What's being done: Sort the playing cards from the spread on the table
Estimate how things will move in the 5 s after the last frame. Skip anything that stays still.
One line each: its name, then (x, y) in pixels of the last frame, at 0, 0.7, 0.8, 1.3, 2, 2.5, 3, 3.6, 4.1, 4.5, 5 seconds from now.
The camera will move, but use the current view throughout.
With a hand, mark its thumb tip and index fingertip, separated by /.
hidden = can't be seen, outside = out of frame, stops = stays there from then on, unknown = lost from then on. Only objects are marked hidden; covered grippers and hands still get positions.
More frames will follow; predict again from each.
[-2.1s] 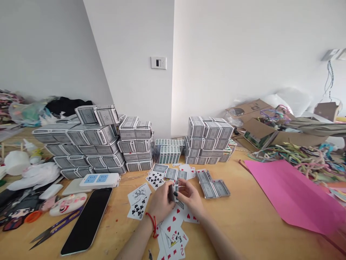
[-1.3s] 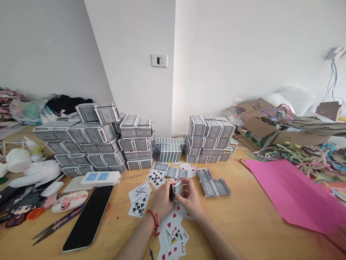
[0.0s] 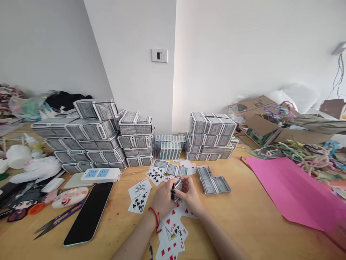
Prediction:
left hand: (171, 194)/(176, 187) (172, 195)/(178, 187) (172, 196)/(178, 187) (175, 198)/(178, 181) stops
right hand: (175, 191)/(181, 182) (175, 190)/(183, 182) (175, 191)/(182, 182) (178, 190)/(181, 177) (177, 195)/(177, 178) (176, 195)/(177, 177) (177, 195)/(179, 180) (180, 187)/(178, 182) (184, 180)/(181, 178) (182, 187)/(183, 176) (183, 191)/(186, 168)

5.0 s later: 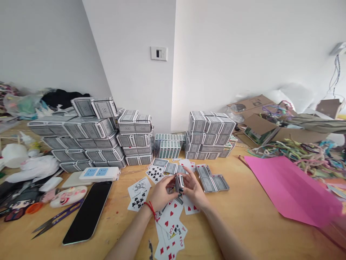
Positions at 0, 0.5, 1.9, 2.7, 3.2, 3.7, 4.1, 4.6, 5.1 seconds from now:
folded gray-backed playing card: (179, 183) (178, 184) (179, 186) (176, 182) (175, 180) (176, 182) (173, 191) (171, 192) (172, 189)
left hand: (179, 193)/(178, 176) (177, 194)/(179, 176) (174, 192)/(180, 177) (173, 189)/(176, 173) (172, 186)/(172, 170) (175, 189)/(178, 174) (172, 183)/(172, 189) (170, 180)/(166, 187) (170, 178)/(168, 185)
right hand: (182, 189)/(185, 167) (182, 192)/(183, 167) (181, 183)/(179, 186) (180, 182)/(179, 189) (179, 187)/(177, 183) (180, 187)/(176, 185) (174, 193)/(175, 199) (173, 191)/(174, 192) (176, 187)/(177, 189)

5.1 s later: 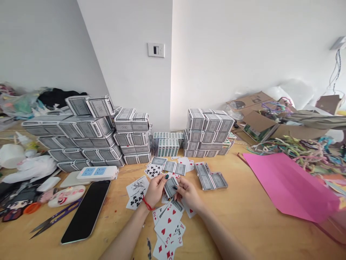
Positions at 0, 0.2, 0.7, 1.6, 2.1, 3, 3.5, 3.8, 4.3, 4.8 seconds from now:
folded gray-backed playing card: (171, 187) (171, 188) (177, 191) (174, 187) (177, 184) (176, 179) (170, 177) (168, 183) (169, 184) (165, 186)
strip of interlocked folded cards: (174, 168) (174, 168) (174, 168) (174, 168) (174, 168) (174, 168) (174, 168) (174, 168) (172, 170) (166, 174)
left hand: (168, 177)/(167, 184) (169, 178)/(170, 185) (173, 184)/(168, 192) (171, 180)/(173, 184) (172, 180)/(171, 192) (172, 180)/(171, 187) (166, 178)/(162, 186) (161, 180)/(157, 186) (162, 181)/(159, 186) (161, 174)/(159, 183)
right hand: (175, 185)/(176, 187) (173, 187)/(174, 188) (179, 180)/(178, 185) (178, 181)/(177, 190) (182, 180)/(181, 192) (178, 180)/(177, 183) (182, 179)/(180, 177) (183, 180)/(179, 172) (180, 179)/(180, 167) (173, 188)/(176, 174)

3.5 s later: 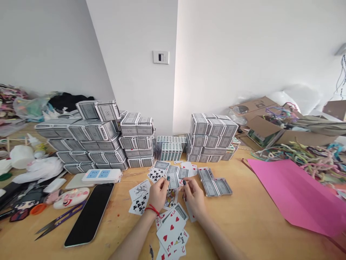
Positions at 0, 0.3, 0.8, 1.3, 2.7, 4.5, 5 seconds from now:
folded gray-backed playing card: (173, 181) (172, 188) (172, 188) (169, 191) (171, 193) hidden hidden
strip of interlocked folded cards: (178, 172) (177, 172) (176, 174) (169, 178) (166, 179) (169, 174) (168, 179)
red hearts playing card: (191, 214) (191, 214) (191, 214) hidden (192, 218) (177, 188) (173, 198)
left hand: (169, 182)/(165, 191) (164, 185)/(160, 190) (165, 185)/(162, 190) (164, 179)/(162, 187) (164, 178)/(161, 169) (166, 176)/(166, 177) (164, 176)/(163, 167)
right hand: (185, 183)/(183, 182) (186, 185)/(183, 176) (183, 184)/(184, 171) (176, 193)/(179, 179) (192, 220)/(186, 202) (181, 183)/(180, 187) (176, 189)/(172, 181)

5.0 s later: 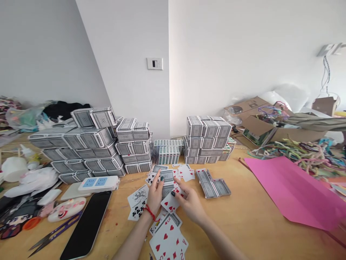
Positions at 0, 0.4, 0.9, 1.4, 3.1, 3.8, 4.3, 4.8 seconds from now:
strip of interlocked folded cards: (167, 183) (167, 185) (166, 188) (165, 188) hidden (163, 189) stops
red hearts playing card: (171, 201) (172, 204) (177, 197) (188, 178) (179, 180) (179, 183) stops
right hand: (174, 193)/(171, 184) (173, 197)/(168, 195) (180, 186)/(177, 187) (190, 177)/(190, 174) (190, 182)/(179, 183) (191, 184)/(179, 185) stops

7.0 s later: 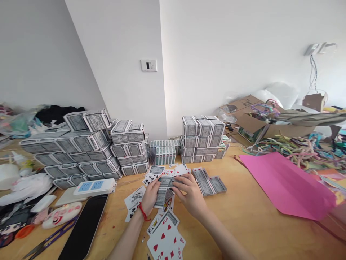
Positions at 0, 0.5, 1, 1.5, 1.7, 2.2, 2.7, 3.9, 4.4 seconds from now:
red hearts playing card: (170, 183) (170, 183) (170, 183) (173, 184) (174, 181) (177, 183) (177, 184) stops
right hand: (174, 189)/(171, 185) (174, 189)/(170, 185) (174, 190)/(170, 186) (173, 192)/(171, 180) (174, 190)/(178, 171) (178, 190)/(179, 171) (178, 190)/(180, 173) (176, 191)/(180, 172) (182, 181)/(183, 187)

